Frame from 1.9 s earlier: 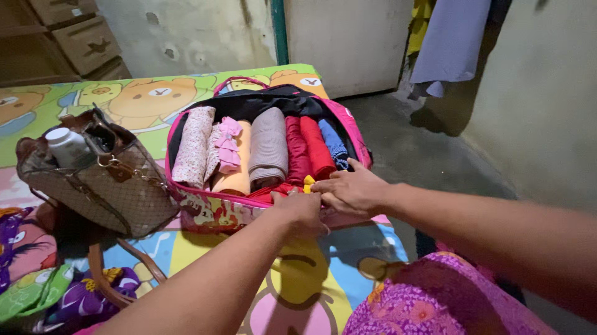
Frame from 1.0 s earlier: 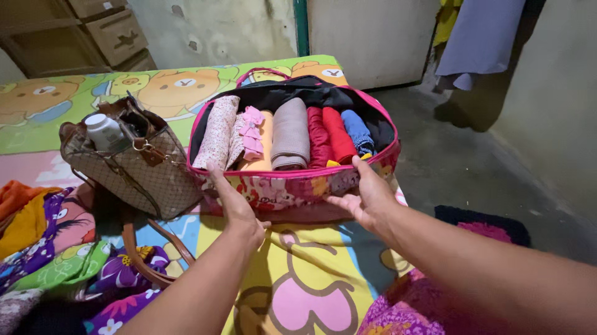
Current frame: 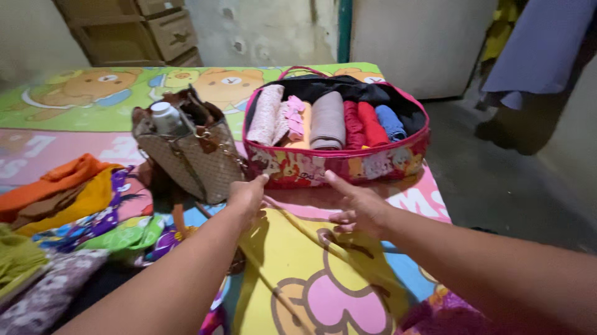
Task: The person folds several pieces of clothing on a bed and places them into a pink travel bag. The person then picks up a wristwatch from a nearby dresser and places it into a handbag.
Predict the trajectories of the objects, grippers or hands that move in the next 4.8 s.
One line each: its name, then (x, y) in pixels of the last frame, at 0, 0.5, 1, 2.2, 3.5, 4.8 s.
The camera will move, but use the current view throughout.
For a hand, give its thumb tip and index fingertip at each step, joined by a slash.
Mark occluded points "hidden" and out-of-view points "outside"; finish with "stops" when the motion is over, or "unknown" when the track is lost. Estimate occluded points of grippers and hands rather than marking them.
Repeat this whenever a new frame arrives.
olive-yellow pants with elastic waistband: (19, 261) (19, 261) outside (37, 211) (281, 202) (312, 232)
left hand: (265, 174)/(263, 190) (194, 189)/(189, 193) (44, 248)/(38, 242) (24, 196)/(28, 205) (260, 191)/(275, 191) (281, 233)/(269, 189)
right hand: (332, 175)/(339, 189) (228, 165)/(235, 180) (150, 203)/(166, 210) (171, 198)/(180, 215) (322, 172)/(321, 175) (362, 250)/(346, 212)

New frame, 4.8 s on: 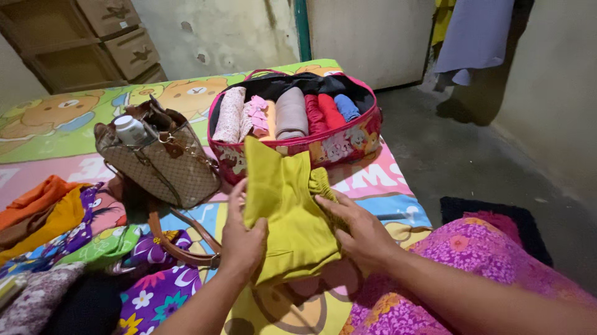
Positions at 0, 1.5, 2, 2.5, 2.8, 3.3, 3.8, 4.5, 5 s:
olive-yellow pants with elastic waistband: (289, 219) (289, 224) (288, 219) (289, 221) (290, 220) (289, 229) (289, 228) (291, 236) (295, 234)
left hand: (263, 226)/(245, 187) (282, 258)/(268, 272) (300, 269)/(295, 252) (291, 267)/(279, 262) (286, 248)/(272, 260) (291, 254)/(266, 267) (290, 260)/(276, 248) (291, 249)/(279, 261) (292, 252)/(276, 240)
right hand: (341, 230)/(321, 197) (315, 282)/(314, 270) (314, 273)/(314, 266) (310, 272)/(311, 257) (319, 256)/(315, 241) (310, 280)/(305, 252) (308, 273)/(309, 267) (303, 258)/(305, 239) (310, 275)/(304, 254)

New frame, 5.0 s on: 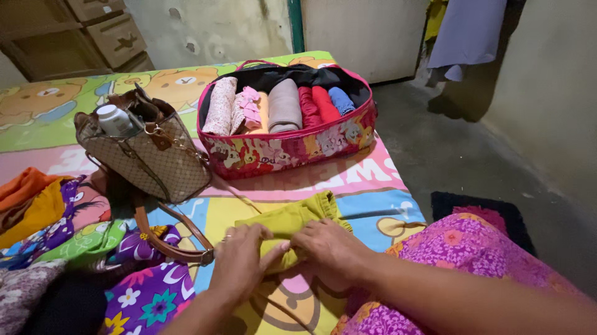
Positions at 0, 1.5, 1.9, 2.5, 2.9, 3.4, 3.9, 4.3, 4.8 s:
pink patterned travel bag: (286, 122) (286, 122) (286, 122) (293, 117) (293, 132) (301, 166) (301, 166) (301, 166) (286, 169)
olive-yellow pants with elastic waistband: (287, 229) (289, 229) (286, 217) (273, 171) (292, 161) (314, 165) (330, 155) (375, 145) (374, 150)
left hand: (285, 247)/(268, 234) (274, 235)/(280, 254) (276, 190)/(294, 206) (273, 128)/(283, 149) (294, 115)/(300, 138) (310, 118)/(327, 143) (307, 120)/(345, 145) (338, 156)/(336, 145) (374, 144)/(366, 121)
right hand: (302, 270)/(296, 248) (292, 246)/(293, 223) (282, 224)/(277, 202) (307, 150)/(306, 128) (323, 185)/(327, 179) (336, 167)/(334, 187) (329, 122)/(325, 140) (366, 126)/(382, 133) (380, 136)/(386, 129)

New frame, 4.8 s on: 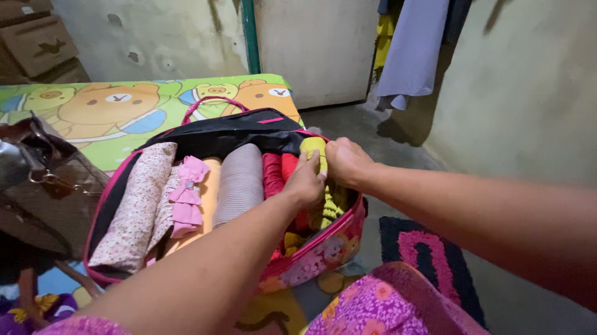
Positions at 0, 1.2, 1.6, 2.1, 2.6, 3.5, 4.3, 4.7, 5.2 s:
pink patterned travel bag: (229, 205) (218, 210) (218, 209) (230, 208) (247, 206) (232, 152) (224, 154) stops
olive-yellow pants with elastic waistband: (323, 181) (327, 196) (325, 179) (328, 181) (288, 124) stops
left hand: (323, 174)/(316, 149) (329, 182)/(314, 157) (336, 182)/(315, 164) (327, 185)/(331, 190) (133, 253)/(99, 296) (167, 180)/(175, 185) (179, 178)/(187, 201) (156, 216)/(152, 215) (35, 289)/(1, 283)
right hand: (328, 167)/(334, 160) (338, 177)/(345, 154) (339, 193)/(329, 198) (339, 193)/(329, 216) (316, 218)/(300, 233) (293, 146)/(277, 174) (265, 175)/(294, 176) (206, 197)/(235, 190) (69, 250)/(108, 237)

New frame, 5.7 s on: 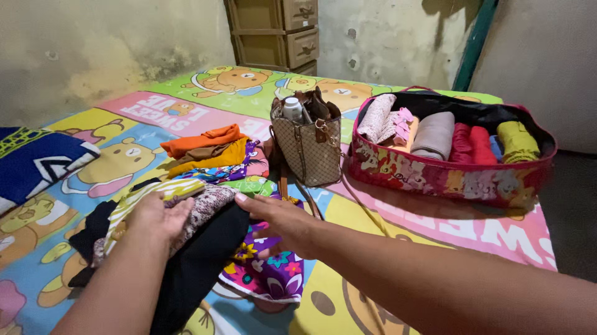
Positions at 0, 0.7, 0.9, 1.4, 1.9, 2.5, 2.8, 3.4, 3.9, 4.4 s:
yellow and white striped shirt: (142, 205) (156, 204) (187, 215) (239, 213) (360, 202) (392, 248) (394, 244) (389, 249) (392, 244) (392, 236)
left hand: (159, 188)/(171, 187) (170, 200)/(173, 198) (215, 219)/(223, 226) (188, 234)/(216, 211) (327, 179)/(325, 180) (341, 263)/(326, 248) (341, 249)/(325, 255) (342, 276)/(327, 242) (377, 309)/(375, 292) (373, 268)/(364, 271)
right hand: (240, 197)/(251, 200) (273, 194)/(274, 221) (269, 193)/(263, 220) (309, 192)/(307, 190) (403, 173)/(387, 172) (443, 281)/(453, 273) (434, 284)/(444, 269) (431, 290)/(429, 285) (402, 321)/(402, 306) (393, 297)/(396, 285)

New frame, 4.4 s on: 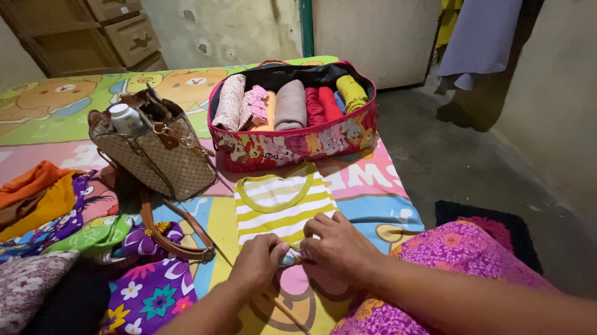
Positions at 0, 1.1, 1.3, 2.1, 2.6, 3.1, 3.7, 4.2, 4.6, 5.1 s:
yellow and white striped shirt: (285, 212) (288, 218) (286, 217) (292, 222) (294, 229) (291, 235) (294, 237) (296, 232) (290, 237) (283, 229)
left hand: (287, 245)/(281, 252) (297, 262)/(289, 253) (290, 250)/(283, 254) (300, 262)/(290, 242) (298, 250)/(283, 253) (291, 238)/(273, 251) (315, 278)/(292, 242) (306, 248)/(283, 241) (305, 246)/(288, 228) (307, 268)/(296, 250)
right hand: (309, 263)/(308, 252) (311, 254)/(315, 250) (312, 256)/(306, 240) (314, 262)/(312, 253) (307, 262)/(309, 243) (310, 270)/(307, 253) (308, 246)/(312, 244) (317, 262)/(311, 226) (319, 248)/(314, 232) (316, 227)/(319, 218)

